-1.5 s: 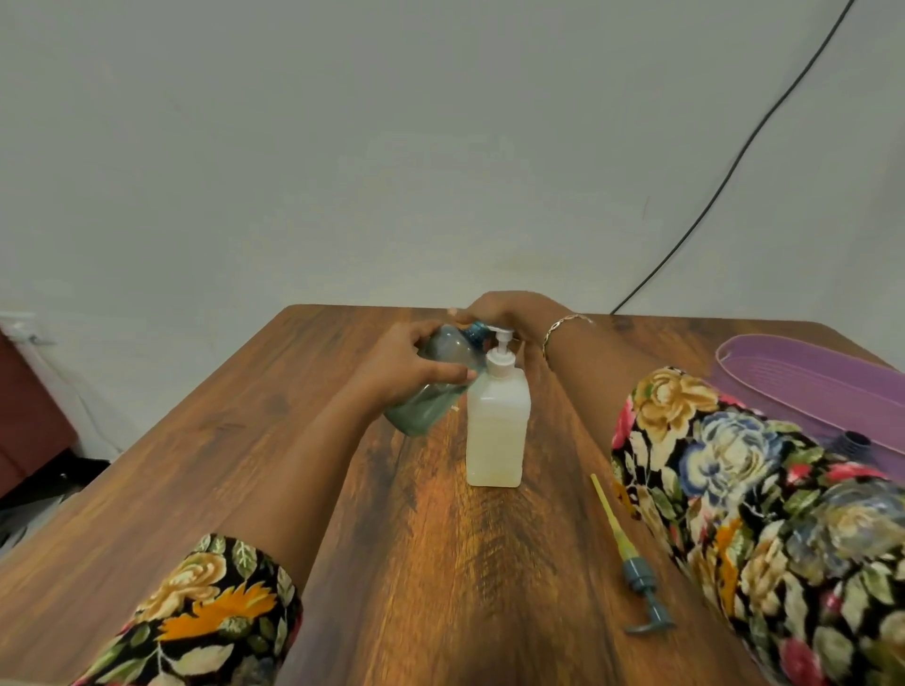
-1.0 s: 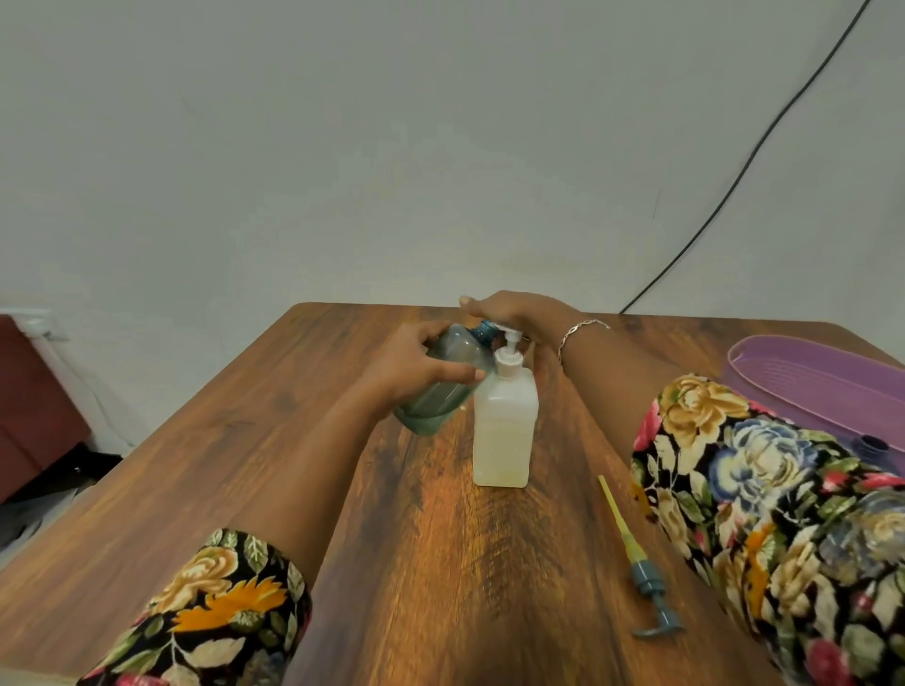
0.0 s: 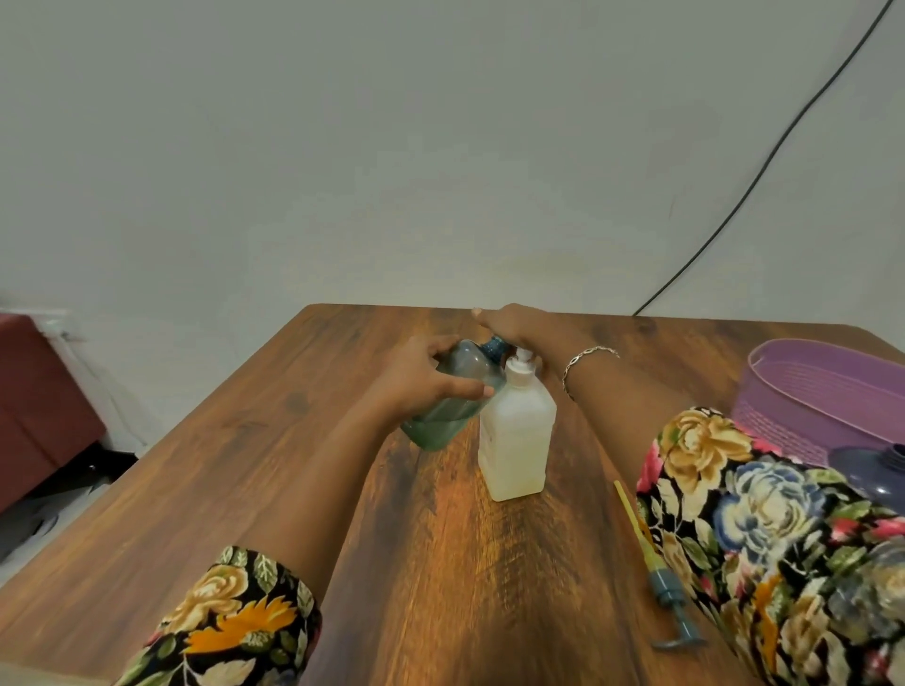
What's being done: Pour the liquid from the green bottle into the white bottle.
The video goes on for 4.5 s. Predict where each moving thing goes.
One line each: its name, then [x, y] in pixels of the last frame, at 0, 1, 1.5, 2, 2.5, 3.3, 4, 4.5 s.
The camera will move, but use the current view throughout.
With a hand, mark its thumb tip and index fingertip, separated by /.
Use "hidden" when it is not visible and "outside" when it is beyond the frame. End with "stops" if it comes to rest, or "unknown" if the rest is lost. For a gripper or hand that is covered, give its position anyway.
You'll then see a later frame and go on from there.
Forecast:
green translucent bottle: [452, 395] [446, 378] [447, 381] [446, 393] [448, 394] [449, 398] stops
left hand: [491, 389]/[470, 343] [482, 378]/[476, 328] [484, 384]/[479, 326] [484, 397]/[471, 340] [487, 393]/[482, 352] [490, 397]/[485, 354] [488, 397]/[474, 346] [489, 399]/[484, 355]
right hand: [473, 306]/[491, 333] [490, 288]/[504, 329] [480, 331]/[486, 343] [497, 349]/[502, 361] [490, 337]/[501, 358] [481, 346]/[493, 363] [480, 333]/[500, 355] [491, 342]/[498, 363]

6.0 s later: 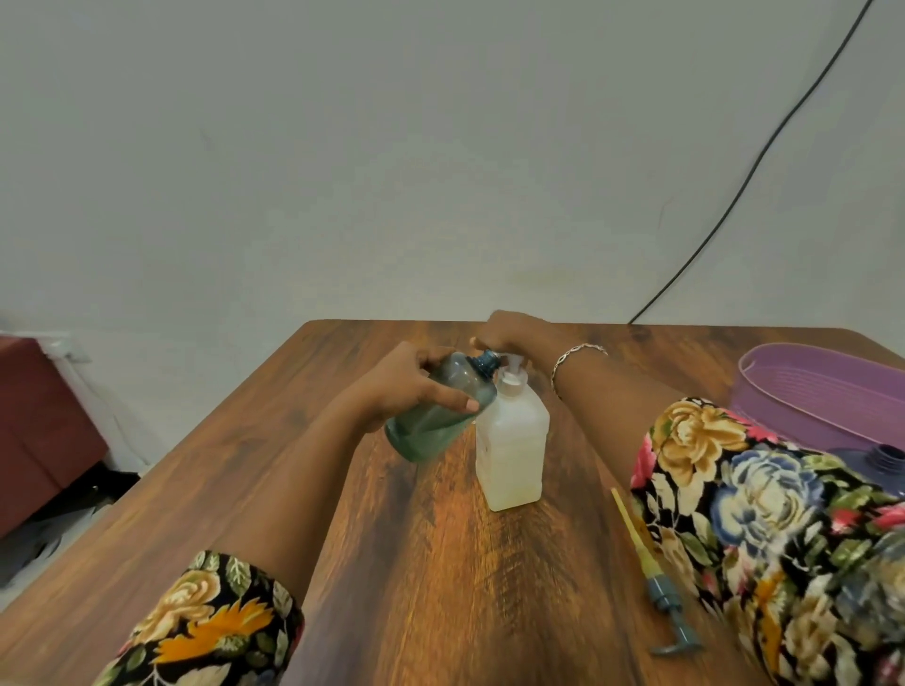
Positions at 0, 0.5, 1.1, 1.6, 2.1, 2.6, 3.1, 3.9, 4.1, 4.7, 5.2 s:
green translucent bottle: [440, 407] [445, 419] [450, 420] [453, 424] [449, 416] stops
right hand: [477, 348]/[491, 359] [475, 350]/[479, 361] [484, 360]/[491, 375] [484, 361]/[494, 377] [482, 352]/[491, 372] [462, 332]/[476, 352] [493, 352]/[499, 364] [491, 345]/[496, 354] [490, 355]/[497, 362] [486, 347]/[498, 362] [491, 345]/[497, 358]

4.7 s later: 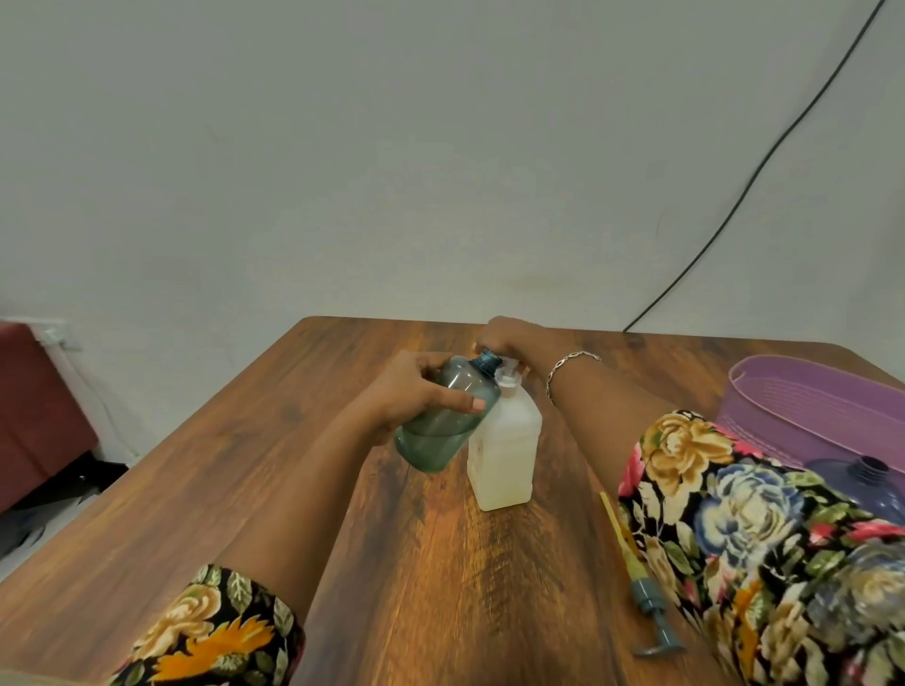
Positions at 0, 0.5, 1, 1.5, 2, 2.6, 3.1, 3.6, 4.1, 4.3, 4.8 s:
right hand: [483, 348]/[493, 363] [487, 347]/[493, 359] [483, 363]/[492, 377] [487, 360]/[494, 375] [478, 336]/[483, 347] [478, 339]/[486, 352] [487, 351]/[490, 361] [484, 351]/[486, 362] [484, 340]/[485, 351] [488, 350]/[492, 366] [477, 339]/[484, 351]

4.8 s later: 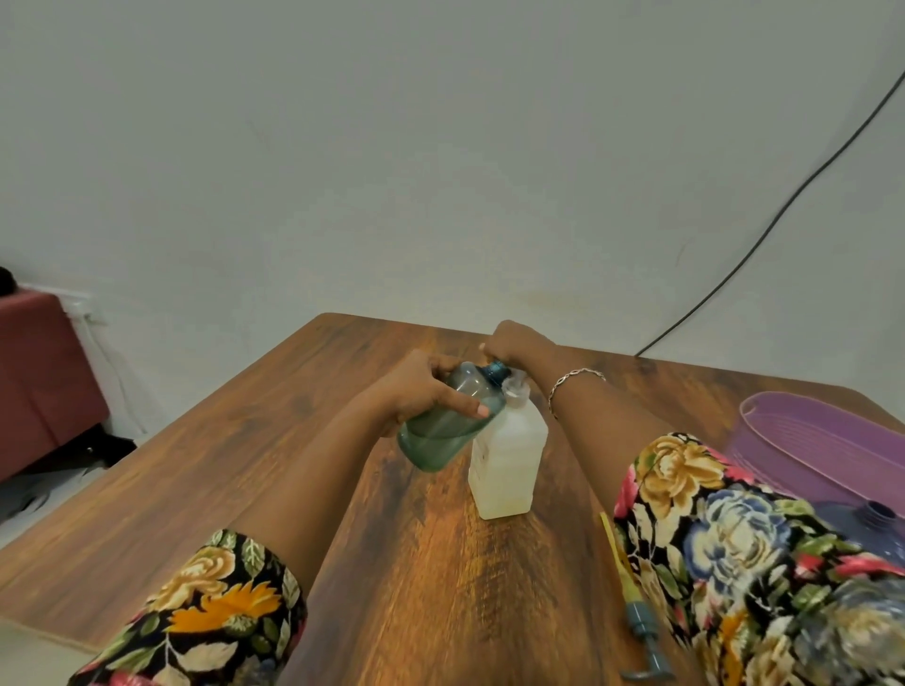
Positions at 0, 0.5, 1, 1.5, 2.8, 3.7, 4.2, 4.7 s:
right hand: [492, 349]/[498, 361] [475, 342]/[492, 360] [481, 352]/[495, 373] [479, 348]/[496, 374] [486, 353]/[499, 373] [480, 342]/[497, 360] [491, 357]/[499, 377] [498, 362]/[501, 381]

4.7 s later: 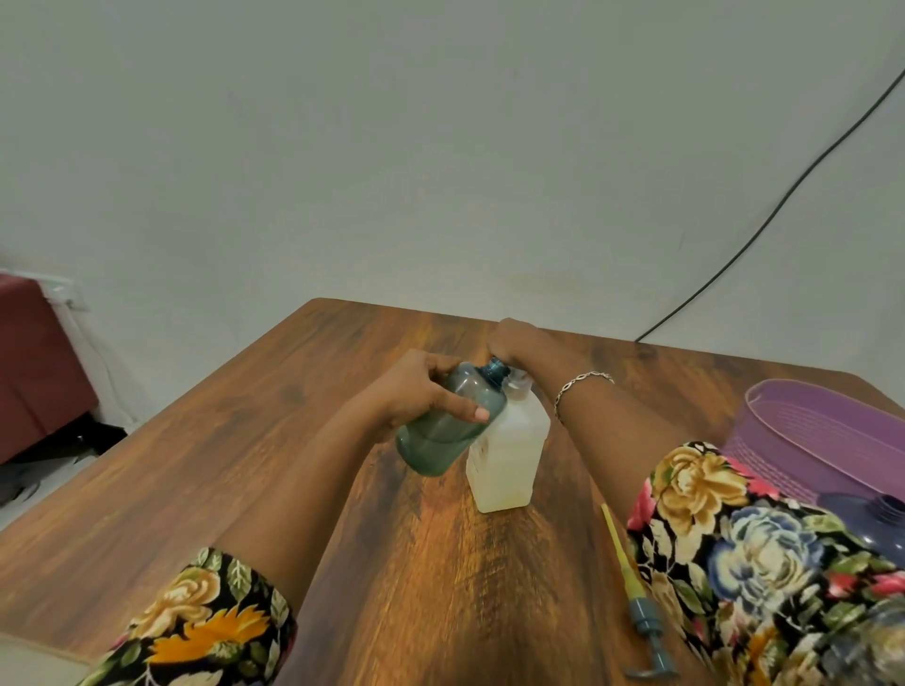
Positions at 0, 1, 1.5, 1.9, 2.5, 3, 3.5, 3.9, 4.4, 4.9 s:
right hand: [497, 350]/[501, 370] [482, 357]/[491, 375] [474, 344]/[487, 360] [465, 334]/[475, 362] [469, 332]/[484, 365] [474, 347]/[483, 372] [485, 339]/[485, 356] [477, 342]/[483, 361] [483, 346]/[483, 368] [490, 352]/[495, 372]

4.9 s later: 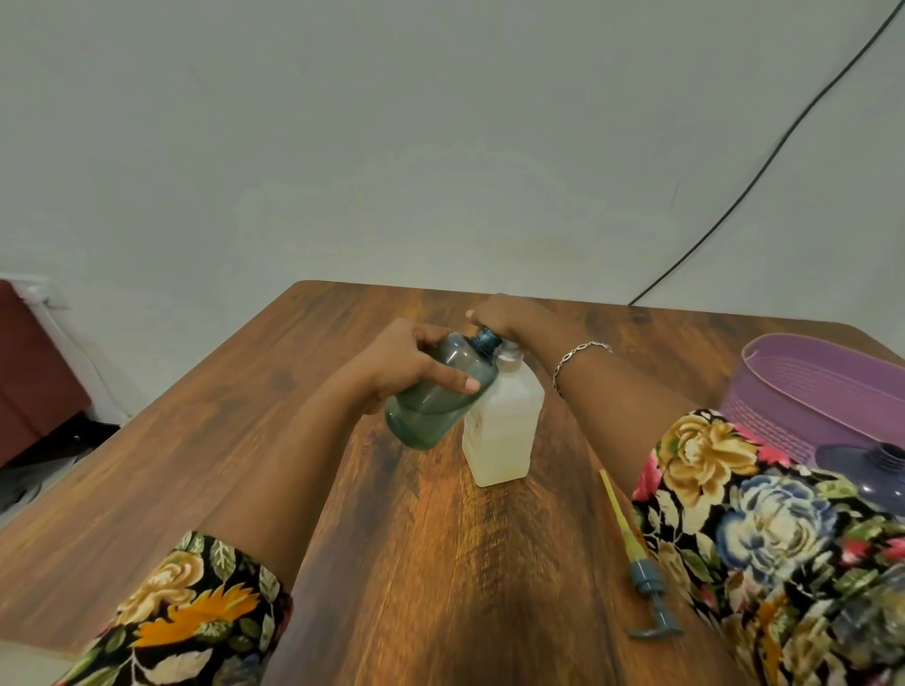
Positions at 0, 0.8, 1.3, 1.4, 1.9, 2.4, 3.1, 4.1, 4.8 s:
right hand: [479, 325]/[485, 345] [473, 328]/[483, 345] [472, 330]/[478, 340] [474, 335]/[474, 340] [471, 315]/[483, 337] [461, 310]/[474, 333] [462, 306]/[476, 327] [478, 285]/[492, 320] [462, 316]/[469, 337]

